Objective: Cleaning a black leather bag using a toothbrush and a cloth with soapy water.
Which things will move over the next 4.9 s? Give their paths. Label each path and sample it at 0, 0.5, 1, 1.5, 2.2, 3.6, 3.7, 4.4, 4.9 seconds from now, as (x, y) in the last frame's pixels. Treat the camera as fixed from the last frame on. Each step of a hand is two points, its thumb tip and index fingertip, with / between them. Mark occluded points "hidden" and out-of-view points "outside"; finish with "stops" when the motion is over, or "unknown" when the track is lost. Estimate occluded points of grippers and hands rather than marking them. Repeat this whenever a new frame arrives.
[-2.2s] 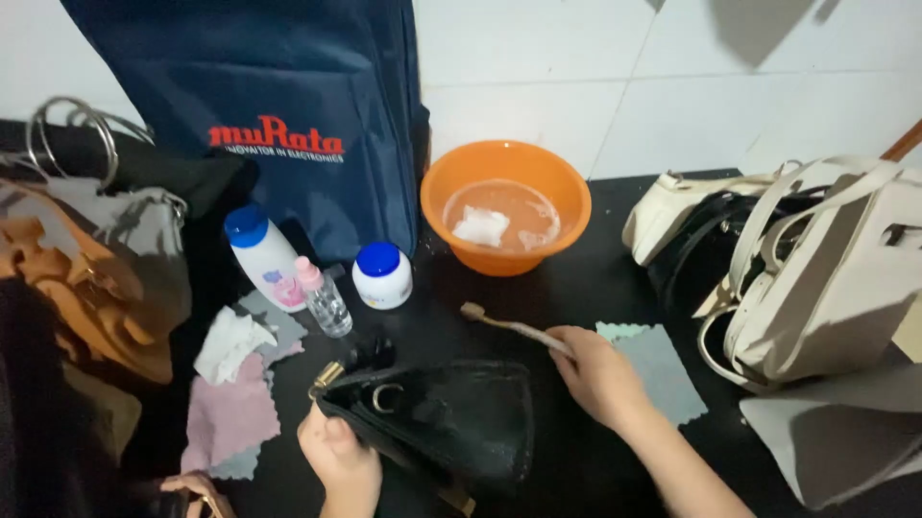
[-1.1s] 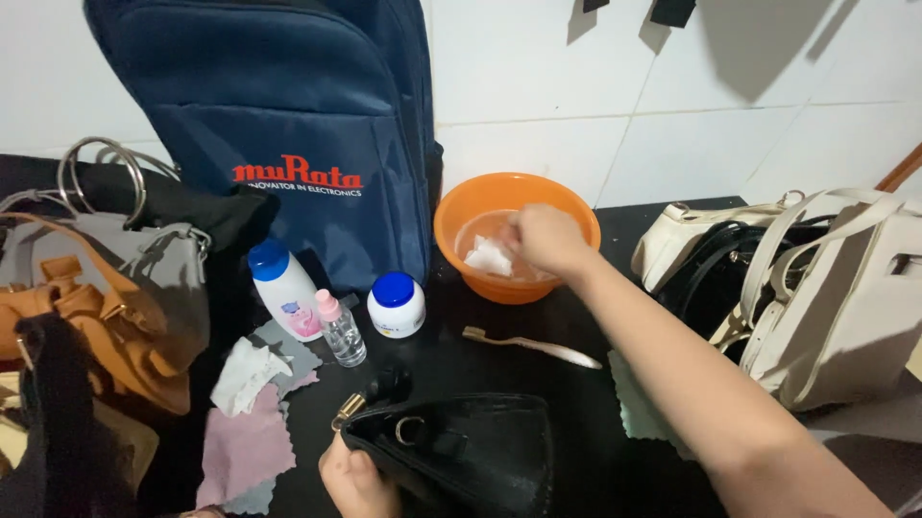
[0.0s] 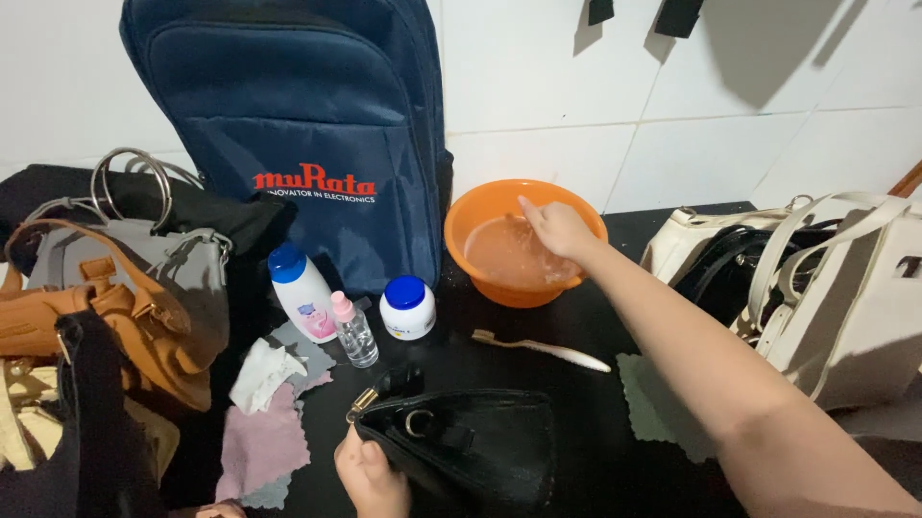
white wipe: (519, 240) (529, 246) hidden hidden (532, 233) (531, 225) (527, 227) (523, 231) (529, 224)
right hand: (519, 197)/(551, 229) (509, 232)/(506, 238) (524, 197)/(541, 231) (524, 200)/(547, 229) (524, 222)/(511, 231) (524, 213)/(528, 240) (522, 215)/(532, 243) (518, 222)/(500, 226) (529, 209)/(530, 233)

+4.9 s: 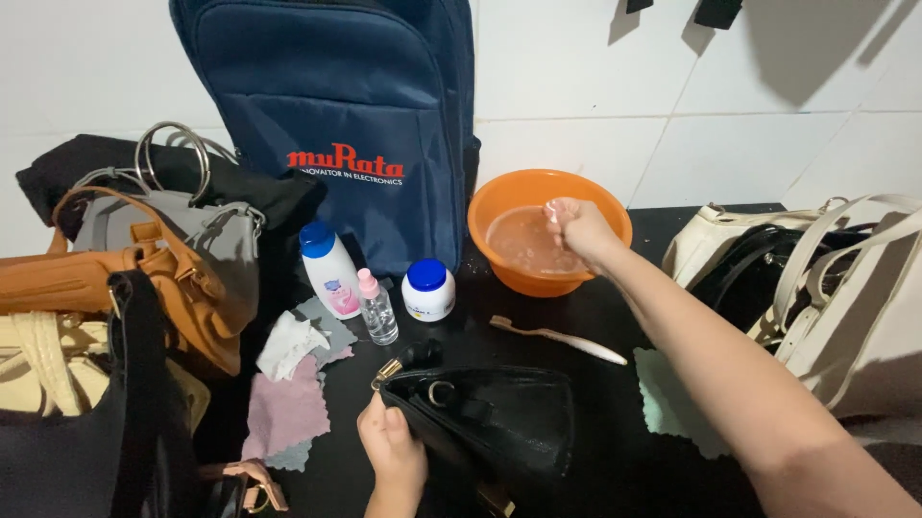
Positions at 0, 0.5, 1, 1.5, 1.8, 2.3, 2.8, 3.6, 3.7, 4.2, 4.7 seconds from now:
black quilted leather bag: (487, 427) (487, 444) (478, 378) stops
white wipe: (553, 214) (556, 209) (557, 226) (552, 227) (562, 227) (559, 190) (570, 186) (557, 218) (557, 220) hidden hidden
clear spray bottle with pink top: (377, 308) (377, 308) (377, 308) (383, 310) (384, 306) (502, 179) (535, 184) (532, 200) (532, 197) (530, 185) (542, 188)
left hand: (390, 407)/(419, 402) (393, 434)/(428, 396) (315, 434)/(362, 394) (410, 319)/(364, 289) (408, 301)/(368, 260) (516, 213)/(532, 146) (538, 212)/(560, 166) (539, 224)/(557, 170) (536, 220)/(559, 166) (525, 205)/(548, 160) (530, 202)/(559, 166)
right hand: (553, 199)/(554, 223) (557, 190)/(557, 225) (560, 208)/(569, 242) (548, 218)/(549, 230) (558, 211)/(554, 230) (566, 178)/(547, 177) (566, 165)/(570, 179) (552, 198)/(550, 208) (551, 200)/(546, 210) (522, 235)/(520, 225) (543, 211)/(533, 188)

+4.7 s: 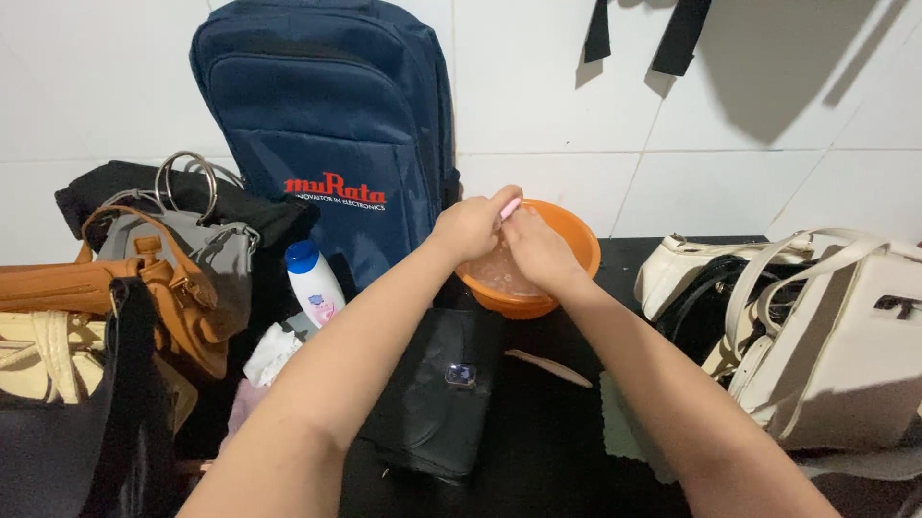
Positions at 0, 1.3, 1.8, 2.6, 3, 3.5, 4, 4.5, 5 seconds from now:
black quilted leather bag: (436, 393) (436, 393) (436, 393) (436, 393) (436, 393) (436, 386) (432, 420) (411, 512) (415, 493)
white wipe: hidden (532, 235) (528, 233) (545, 184) (556, 151) (526, 232) (548, 244) (551, 247) (560, 299)
clear spray bottle with pink top: (506, 216) (506, 211) (328, 312) (332, 343) (336, 343) (344, 339) stops
left hand: (491, 229)/(518, 196) (502, 231)/(526, 187) (358, 291)/(318, 279) (326, 322)/(328, 317) (344, 336)/(300, 312) (399, 383)/(377, 374) (383, 435)/(378, 422) (369, 487)/(374, 469) (404, 396)/(402, 379)
right hand: (511, 237)/(503, 216) (524, 207)/(515, 218) (519, 213)/(514, 234) (527, 216)/(524, 245) (535, 161)/(515, 156) (533, 207)/(520, 210) (557, 243)/(544, 245) (553, 223)/(537, 225) (534, 303)/(539, 292)

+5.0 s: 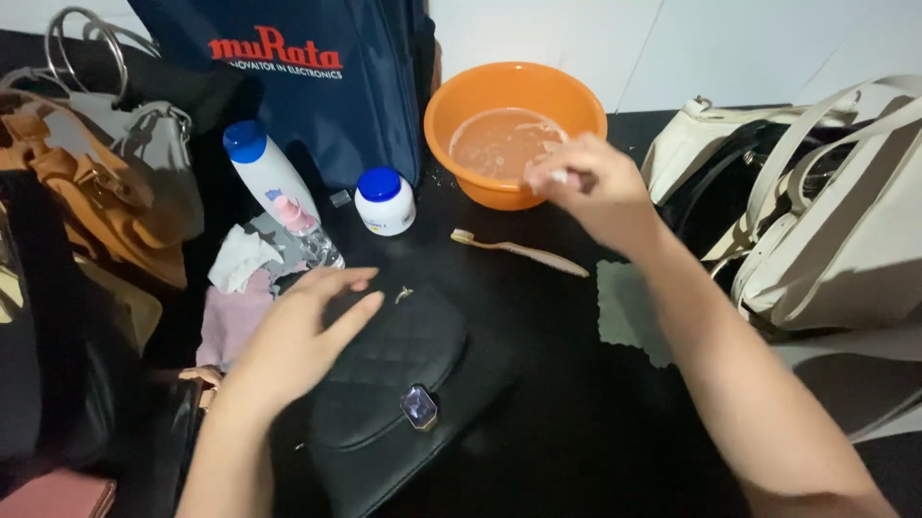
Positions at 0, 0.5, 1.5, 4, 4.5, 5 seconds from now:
white wipe: (562, 177) (594, 222) (576, 205) stops
green-grey polishing cloth: (631, 311) (631, 311) (456, 325) (659, 281) stops
left hand: (380, 297)/(378, 279) (475, 341)/(489, 318) (458, 388)/(437, 334) unknown
right hand: (530, 184)/(537, 171) (598, 216)/(597, 209) (502, 332)/(477, 331) unknown

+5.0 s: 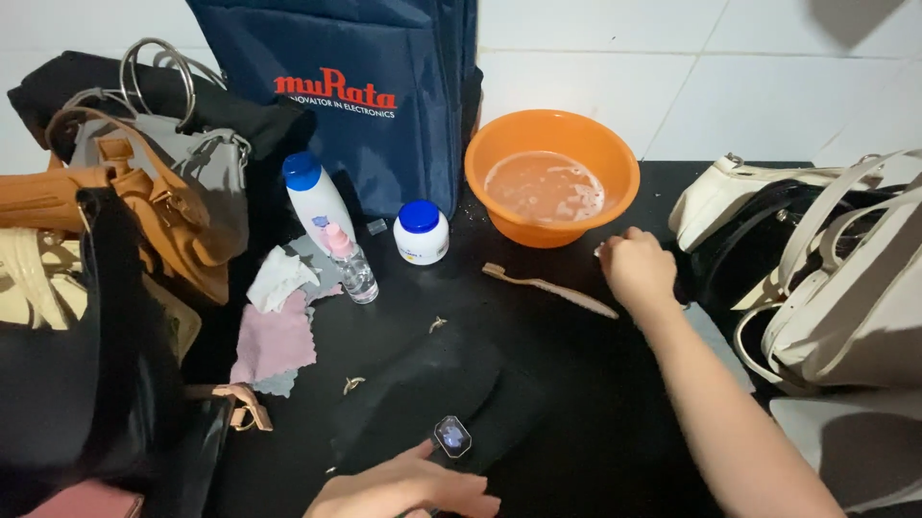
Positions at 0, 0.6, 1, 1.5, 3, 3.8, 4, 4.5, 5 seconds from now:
black quilted leather bag: (429, 410) (429, 410) (429, 410) (429, 410) (464, 428) (512, 386) (507, 395) (525, 399) (530, 398)
white wipe: (599, 252) (551, 275) (584, 248) (582, 283) (657, 245) (553, 343) (535, 371) (575, 412) (781, 355)
left hand: (464, 484)/(489, 488) (564, 260)/(548, 264) (535, 239)/(539, 252) (571, 272)/(569, 274) (434, 322)/(449, 347) (430, 344)/(462, 317) (428, 356)/(453, 319) (433, 357)/(464, 328) (429, 353)/(457, 314)
right hand: (599, 257)/(608, 260) (563, 258)/(558, 251) (612, 231)/(614, 229) (594, 294)/(594, 253) (656, 240)/(658, 232) (581, 357)/(533, 334) (547, 416)/(498, 361) (595, 460)/(547, 415) (847, 368)/(789, 325)

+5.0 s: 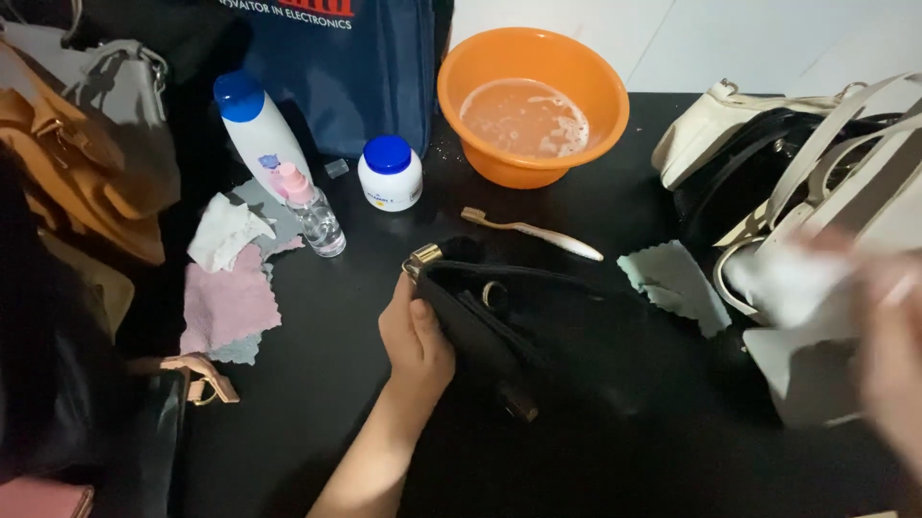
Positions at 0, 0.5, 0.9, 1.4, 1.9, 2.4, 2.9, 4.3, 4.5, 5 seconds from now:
black quilted leather bag: (533, 345) (524, 345) (533, 324) (493, 336) (514, 340) (516, 330) (511, 317) (501, 363) (510, 363) (531, 370)
white wipe: (789, 285) (558, 292) (668, 307) (516, 325) (589, 398) (669, 277) (661, 360) (534, 348) (564, 374) (727, 334)
left hand: (421, 304)/(446, 259) (422, 306)/(446, 285) (413, 297)/(435, 265) (402, 301)/(434, 266) (403, 294)/(443, 270) (396, 287)/(424, 246) (389, 282)/(415, 246) (407, 314)/(449, 295) (412, 315)/(453, 301) (392, 307)/(447, 290)
right hand: (864, 294)/(799, 253) (605, 344)/(537, 291) (740, 329)/(666, 273) (547, 374)/(490, 320) (609, 461)/(579, 432) (695, 311)/(667, 264) (715, 384)/(689, 357) (542, 423)/(513, 343) (568, 484)/(545, 380) (654, 419)/(599, 365)

